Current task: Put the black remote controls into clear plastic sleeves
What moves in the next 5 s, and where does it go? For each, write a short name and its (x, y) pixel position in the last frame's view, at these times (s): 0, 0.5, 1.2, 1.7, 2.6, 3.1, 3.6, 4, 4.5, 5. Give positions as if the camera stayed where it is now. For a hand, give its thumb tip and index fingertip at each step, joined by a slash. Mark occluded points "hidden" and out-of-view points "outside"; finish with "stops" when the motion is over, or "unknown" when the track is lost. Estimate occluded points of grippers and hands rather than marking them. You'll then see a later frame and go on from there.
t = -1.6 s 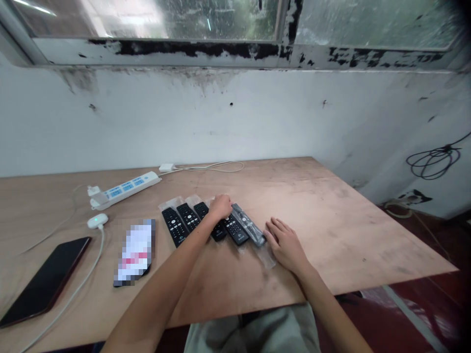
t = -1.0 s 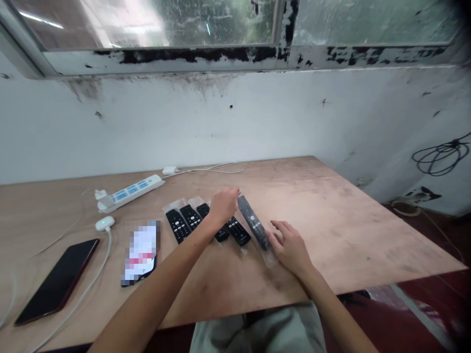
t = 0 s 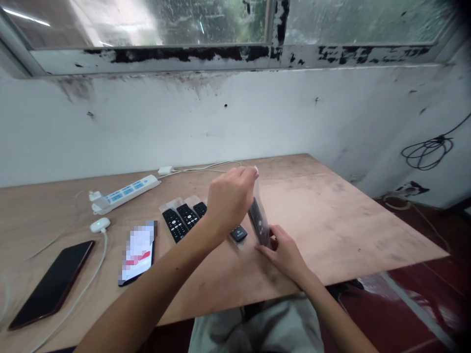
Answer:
black remote control: (259, 221) (264, 220) (257, 215) (250, 225) (250, 226) (248, 226) (257, 212) (265, 207) (266, 214) (265, 229)
clear plastic sleeve: (258, 210) (224, 167) (243, 221) (246, 224) (246, 224) (246, 224) (246, 224) (246, 224) (235, 198) (232, 194)
left hand: (254, 176)/(255, 177) (192, 128)/(191, 132) (228, 192)/(229, 196) (235, 238)/(237, 242) (241, 266)/(240, 274) (241, 266)/(239, 274) (249, 263)/(247, 269) (264, 254)/(263, 251) (245, 214)/(245, 218) (237, 206)/(238, 211)
right hand: (261, 246)/(264, 235) (271, 242)/(271, 233) (267, 240)/(272, 237) (273, 226)/(272, 222) (260, 242)/(262, 236) (260, 243)/(265, 240) (266, 231)/(267, 233) (271, 228)/(272, 226) (277, 236)/(278, 232) (283, 251)/(281, 245)

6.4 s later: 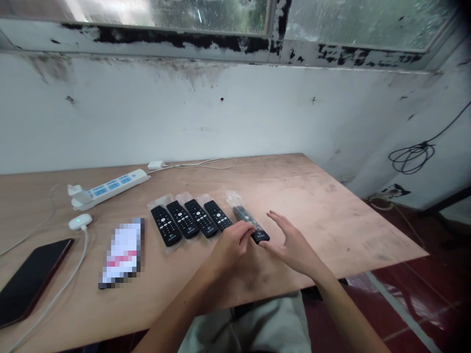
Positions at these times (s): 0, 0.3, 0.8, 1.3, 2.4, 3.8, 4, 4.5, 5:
black remote control: (250, 225) (244, 219) (238, 210) stops
black remote control: (219, 216) (219, 216) (219, 216) (217, 221) (231, 216) (242, 241) stops
clear plastic sleeve: (216, 213) (216, 213) (216, 213) (216, 213) (216, 213) (212, 202) stops
left hand: (252, 232)/(257, 234) (252, 241)/(258, 244) (245, 244)/(250, 243) (211, 239)/(213, 228) (220, 248)/(223, 231) (213, 221)/(214, 227) (213, 222)/(216, 228) (210, 225)/(215, 229) (216, 225)/(222, 224)
right hand: (263, 241)/(267, 214) (259, 235)/(262, 212) (262, 233)/(254, 218) (228, 238)/(229, 231) (242, 234)/(246, 234) (263, 261)/(267, 258) (262, 259)/(267, 256) (262, 261)/(267, 256) (259, 257)/(265, 253)

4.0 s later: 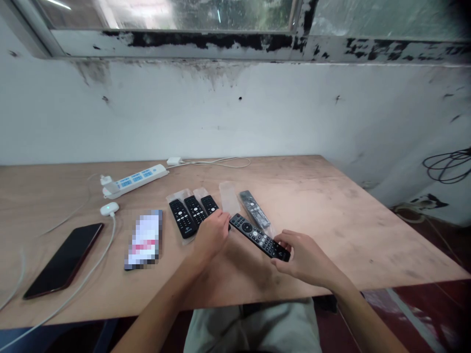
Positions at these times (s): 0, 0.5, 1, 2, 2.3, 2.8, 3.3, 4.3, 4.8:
black remote control: (259, 237) (259, 239) (259, 238) (248, 233) (245, 227) (237, 218) (228, 211) stops
black remote control: (210, 205) (210, 205) (210, 205) (210, 205) (210, 205) (210, 205) (210, 205) (201, 214) (217, 215)
clear plastic sleeve: (229, 198) (229, 199) (228, 199) (235, 211) (237, 214) (234, 217) (223, 215) stops
left hand: (228, 218)/(230, 225) (225, 221)/(229, 225) (230, 221)/(236, 221) (243, 232)/(249, 232) (247, 240)/(254, 242) (247, 247)/(255, 249) (214, 251)/(212, 256) (199, 260)/(199, 265) (219, 248)/(221, 243)
right hand: (276, 259)/(281, 257) (277, 261)/(281, 257) (273, 257)/(280, 254) (264, 252)/(260, 232) (261, 250)/(258, 219) (255, 238)/(251, 215) (255, 243)/(242, 233) (220, 229)/(225, 227) (235, 234)/(243, 235)

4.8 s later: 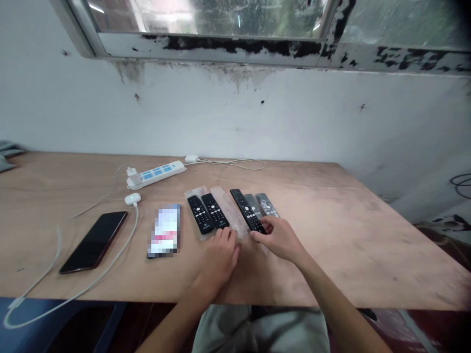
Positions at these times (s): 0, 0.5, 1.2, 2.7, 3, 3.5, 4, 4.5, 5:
black remote control: (247, 212) (259, 222) (265, 236) (247, 231) (243, 226) (237, 216) (232, 208) stops
clear plastic sleeve: (229, 211) (229, 208) (227, 199) (236, 211) (238, 216) (235, 220) (233, 215) stops
left hand: (236, 246)/(237, 241) (236, 237)/(238, 238) (227, 213)/(228, 219) (241, 233)/(249, 234) (243, 240)/(250, 242) (242, 247)/(248, 249) (213, 248)/(214, 254) (205, 261)/(203, 264) (205, 260)/(203, 264)
right hand: (255, 233)/(262, 235) (266, 245)/(270, 243) (278, 263)/(283, 257) (259, 250)/(254, 220) (256, 248)/(252, 218) (250, 239)/(247, 214) (252, 242)/(238, 229) (218, 227)/(223, 222) (216, 224)/(225, 221)

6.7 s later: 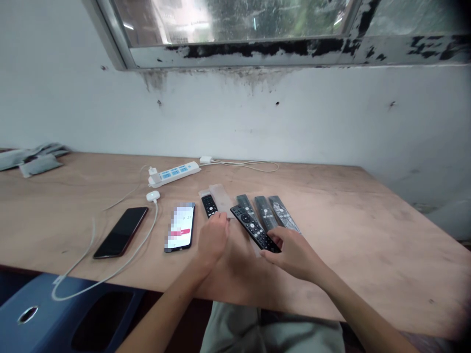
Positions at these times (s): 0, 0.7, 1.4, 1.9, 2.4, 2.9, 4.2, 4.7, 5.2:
black remote control: (255, 229) (256, 238) (250, 232) (244, 233) (237, 226) (227, 214) (221, 212) stops
black remote control: (210, 206) (210, 206) (210, 206) (210, 206) (210, 206) (210, 206) (213, 214) (231, 226) (237, 244)
clear plastic sleeve: (221, 199) (221, 201) (228, 204) (230, 211) (232, 217) stops
left hand: (226, 219)/(227, 224) (225, 220)/(229, 223) (240, 233)/(247, 234) (238, 232)/(245, 233) (238, 243)/(247, 245) (238, 243)/(244, 243) (212, 243)/(213, 235) (214, 234)/(215, 239) (206, 227)/(208, 234)
right hand: (265, 251)/(275, 251) (269, 260)/(277, 256) (260, 251)/(268, 250) (255, 251)/(254, 227) (251, 247)/(252, 219) (252, 234)/(248, 211) (221, 230)/(229, 231) (242, 244)/(254, 246) (254, 267)/(263, 263)

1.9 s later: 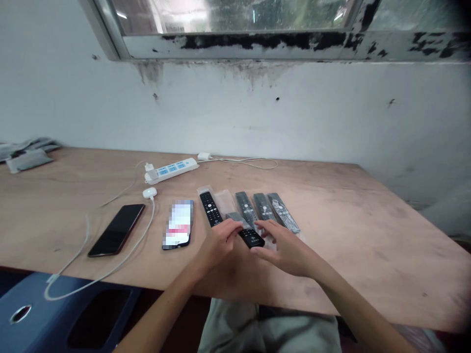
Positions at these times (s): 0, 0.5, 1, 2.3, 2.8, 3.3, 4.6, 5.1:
black remote control: (245, 230) (236, 224) (225, 212) (222, 210) stops
black remote control: (211, 209) (211, 209) (211, 209) (210, 211) (230, 223) (237, 243) (227, 239) (221, 238)
clear plastic sleeve: (210, 207) (210, 207) (210, 207) (210, 207) (206, 207) (204, 205) (212, 217) (211, 222)
left hand: (237, 230)/(245, 230) (237, 240)/(247, 242) (237, 240)/(243, 240) (211, 240)/(212, 233) (213, 231)/(214, 236) (205, 224)/(206, 231) (220, 236)/(226, 236) (217, 246)/(226, 246)
right hand: (255, 249)/(253, 224) (250, 244)/(251, 216) (251, 231)/(247, 208) (220, 227)/(228, 229) (241, 242)/(253, 243) (253, 264)/(263, 260) (238, 259)/(242, 252) (235, 261)/(233, 228)

